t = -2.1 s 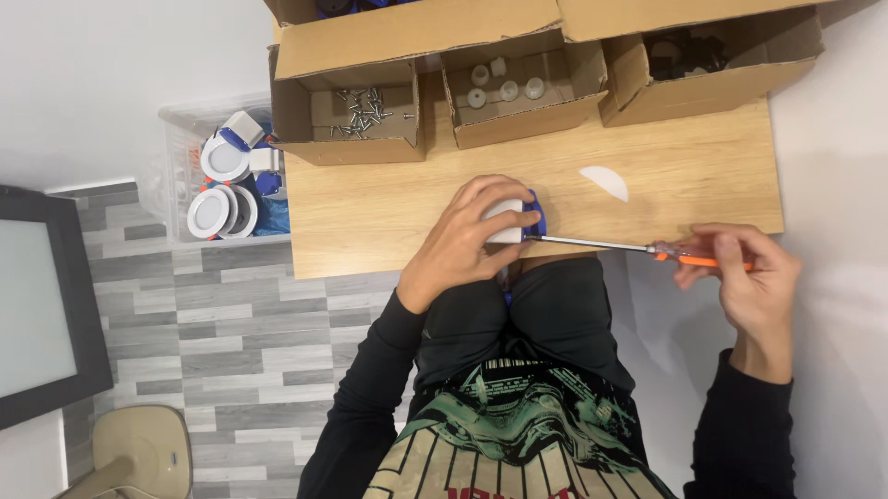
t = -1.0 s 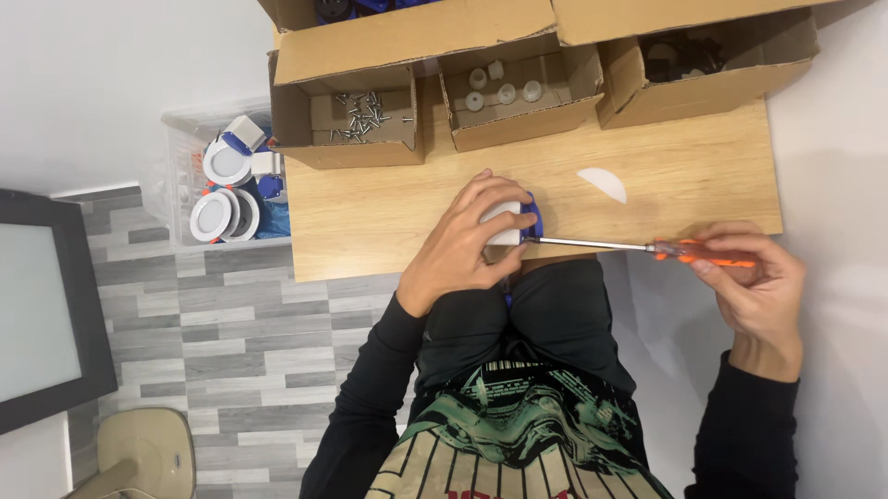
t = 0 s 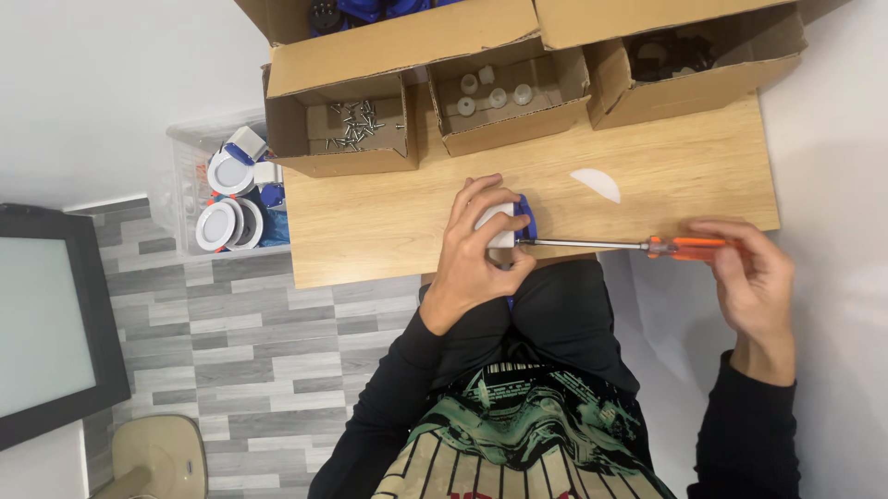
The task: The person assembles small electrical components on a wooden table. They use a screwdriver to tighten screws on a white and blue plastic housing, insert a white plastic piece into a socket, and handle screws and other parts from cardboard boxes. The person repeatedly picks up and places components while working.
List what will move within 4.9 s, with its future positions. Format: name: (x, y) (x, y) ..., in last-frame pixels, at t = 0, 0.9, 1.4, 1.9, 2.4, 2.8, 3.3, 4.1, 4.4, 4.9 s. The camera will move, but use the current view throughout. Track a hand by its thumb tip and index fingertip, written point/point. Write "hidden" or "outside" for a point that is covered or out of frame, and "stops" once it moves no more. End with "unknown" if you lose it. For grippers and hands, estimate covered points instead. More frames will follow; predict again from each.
orange-handled screwdriver: (640, 247) (639, 246) (639, 249) (657, 250) (674, 211) (674, 176) (655, 173) (638, 175) stops
blue flip-lid socket with black back: (526, 219) (527, 220) (527, 219) (524, 214) (524, 221) (524, 221) (525, 222) (519, 226) (509, 238) (534, 295)
small metal screw: hidden (519, 242) (521, 241) (527, 232) (430, 171) (338, 113) hidden hidden hidden hidden
left hand: (512, 244)/(526, 228) (515, 243)/(525, 226) (516, 242)/(526, 226) (530, 233)/(527, 218) (464, 195)/(464, 191) (337, 118)/(331, 121) (536, 262)/(520, 186) (543, 259)/(542, 194) (541, 267)/(534, 215) (559, 344)/(544, 292)
right hand: (717, 247)/(696, 228) (699, 256)/(713, 234) (700, 255)/(707, 238) (716, 267)/(727, 257) (731, 230)/(745, 225) (725, 194)/(740, 192) (698, 194)/(719, 178) (666, 215)/(689, 194) (550, 257)/(562, 223) (565, 258)/(555, 241)

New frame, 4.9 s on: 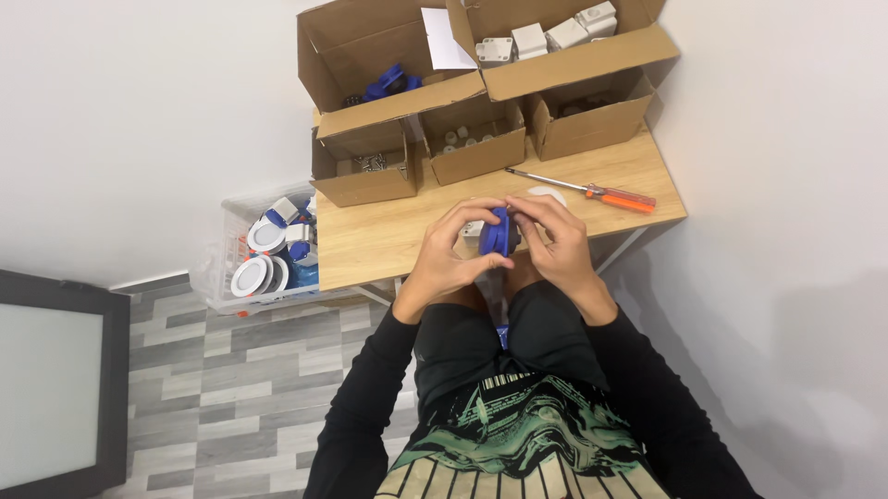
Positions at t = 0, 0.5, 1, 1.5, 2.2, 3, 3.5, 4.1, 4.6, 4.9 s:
orange-handled screwdriver: (580, 189) (580, 189) (580, 189) (580, 189) (587, 189) (585, 28) (533, 11) (543, 20) (537, 12) (523, 40)
blue flip-lid socket with black back: (497, 234) (421, 185) (309, 104) (287, 80) (175, 145) outside outside outside outside outside
black rubber gasket: (513, 233) (563, 154) (602, 76) hidden hidden hidden hidden hidden hidden hidden
left hand: (517, 263)/(500, 221) (450, 204)/(416, 169) (292, 142)/(293, 98) (234, 118)/(251, 89) (224, 187)/(147, 115) outside outside outside outside outside
right hand: (518, 212)/(507, 196) (596, 155)/(587, 144) (632, 68)/(621, 59) (597, 143)/(587, 140) (556, 177)/(553, 176) (557, 20)/(552, 10) outside outside/(490, 7) outside (489, 37)/(461, 21)

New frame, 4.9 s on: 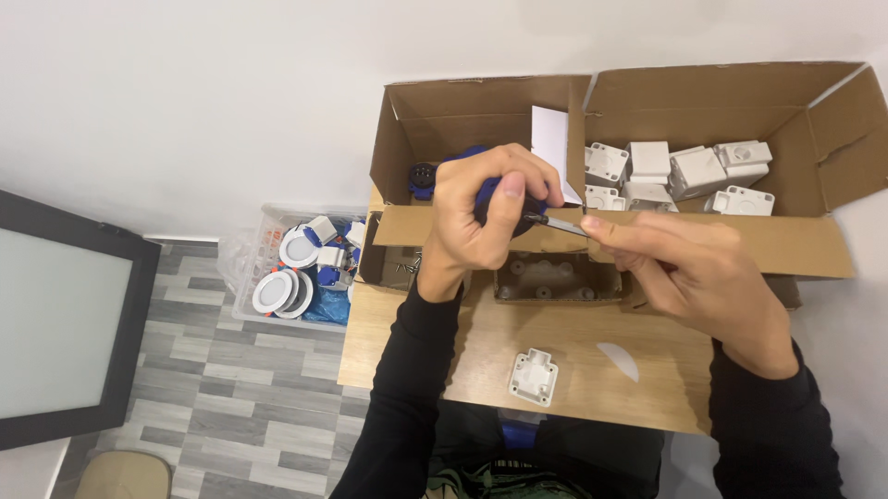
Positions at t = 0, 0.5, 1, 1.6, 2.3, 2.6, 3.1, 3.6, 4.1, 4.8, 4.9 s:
orange-handled screwdriver: (659, 249) (653, 236) (653, 234) (658, 249) (673, 240) (690, 239) (644, 254) (692, 249) (686, 250) (693, 244) (695, 241)
blue flip-lid socket with black back: (511, 202) (500, 191) (514, 187) (490, 193) (516, 193) (523, 182) (511, 203) (523, 202) (505, 204) (522, 205) (522, 198)
left hand: (521, 173)/(539, 199) (501, 158)/(525, 180) (518, 148)/(541, 180) (479, 158)/(515, 179) (516, 152)/(543, 183) (523, 139)/(545, 173) (513, 170)/(543, 199) (519, 166)/(556, 191) (496, 173)/(536, 189) (523, 171)/(557, 193) (526, 162)/(556, 188)
right hand: (617, 243)/(589, 225) (619, 215)/(587, 217) (623, 210)/(583, 214) (632, 224)/(588, 227) (661, 208)/(588, 222) (634, 214)/(595, 217) (624, 245)/(579, 232) (641, 215)/(608, 220) (629, 232)/(619, 212) (625, 223)/(614, 216) (627, 210)/(611, 212)

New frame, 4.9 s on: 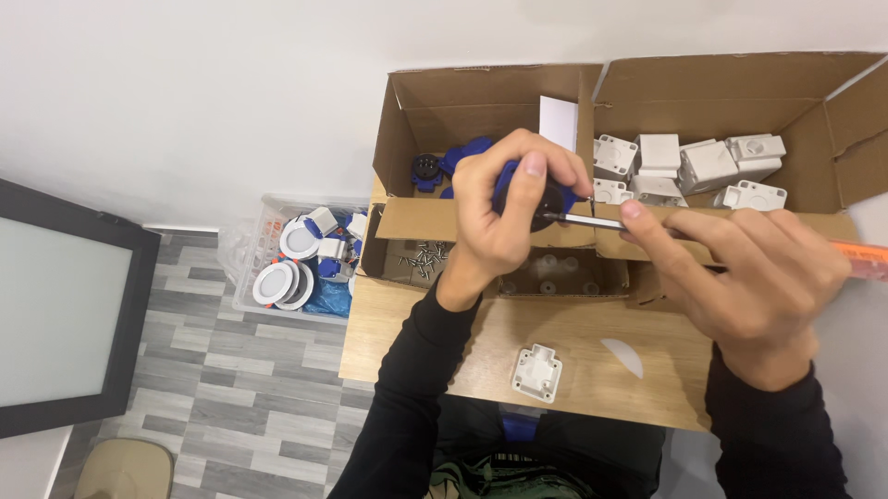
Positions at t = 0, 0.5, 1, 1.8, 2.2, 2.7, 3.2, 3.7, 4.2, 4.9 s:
orange-handled screwdriver: (710, 238) (672, 242) (678, 242) (697, 235) (672, 238) (695, 244) (737, 234) (738, 210) (719, 211) (708, 227)
blue flip-lid socket with black back: (534, 193) (506, 203) (504, 208) (524, 198) (525, 196) (509, 150) (562, 150) (581, 159) (608, 164) (628, 188)
left hand: (540, 155)/(569, 182) (515, 169)/(543, 182) (508, 171)/(539, 198) (537, 162)/(560, 189) (517, 160)/(558, 181) (480, 169)/(505, 107) (594, 203)/(549, 91) (613, 198)/(607, 104) (584, 193)/(636, 88) (623, 200)/(657, 127)
right hand: (640, 206)/(624, 208) (618, 212)/(598, 209) (626, 212)/(614, 214) (626, 210)/(621, 200) (618, 225)/(612, 205) (654, 238)/(636, 206) (695, 224)/(688, 192) (698, 190)/(698, 159) (675, 201)/(675, 157) (618, 219)/(660, 168)

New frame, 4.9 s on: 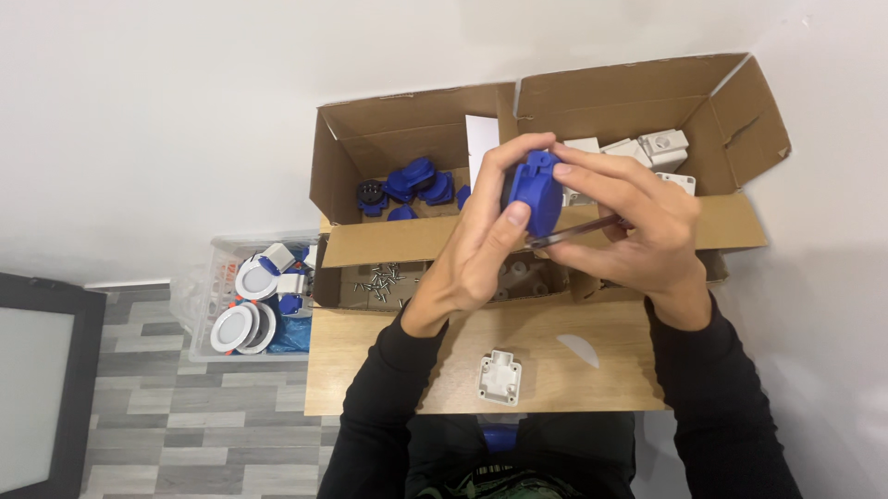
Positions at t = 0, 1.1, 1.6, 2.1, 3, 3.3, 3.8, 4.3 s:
orange-handled screwdriver: (610, 220) (657, 184) (591, 247) (586, 244) (666, 251) (656, 261) (663, 257) (662, 252)
blue flip-lid socket with black back: (534, 194) (533, 220) (521, 205) (528, 200) (548, 215) (540, 210) stops
left hand: (519, 206)/(548, 137) (493, 177)/(561, 183) (487, 170)/(541, 160) (506, 199)/(541, 154) (574, 278)/(552, 163) (549, 238)/(543, 164) (570, 270)/(538, 156) (552, 242)/(543, 169)
right hand: (537, 222)/(560, 172) (645, 186)/(624, 221) (526, 265)/(557, 190) (517, 242)/(550, 192) (585, 211)/(591, 181) (590, 215)/(583, 205) (580, 218)/(591, 188) (603, 233)/(594, 171)

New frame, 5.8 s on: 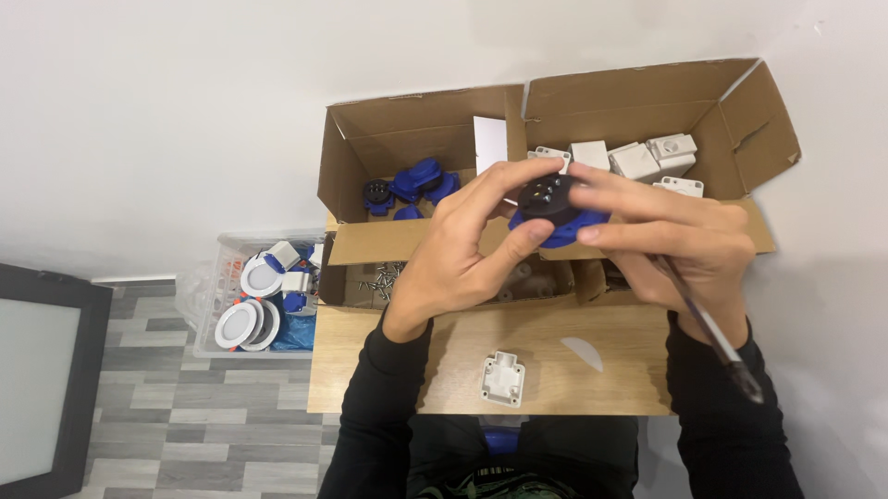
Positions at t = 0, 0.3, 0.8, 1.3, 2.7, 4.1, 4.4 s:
orange-handled screwdriver: (676, 280) (662, 253) (662, 259) (655, 256) (652, 364) (650, 343) (650, 343)
blue flip-lid socket with black back: (555, 209) (565, 208) (550, 194) (540, 198) (405, 184) hidden hidden
left hand: (546, 223)/(558, 166) (559, 243)/(565, 167) (549, 214)/(561, 186) (567, 218)/(557, 149) (404, 202)/(428, 179) (523, 414)/(498, 362) (520, 409)/(497, 354)
right hand: (593, 231)/(584, 239) (594, 233)/(598, 158) (597, 203)/(578, 194) (587, 202)/(569, 182) (619, 351)/(616, 344) (572, 383)/(585, 351) (561, 413)/(580, 377)

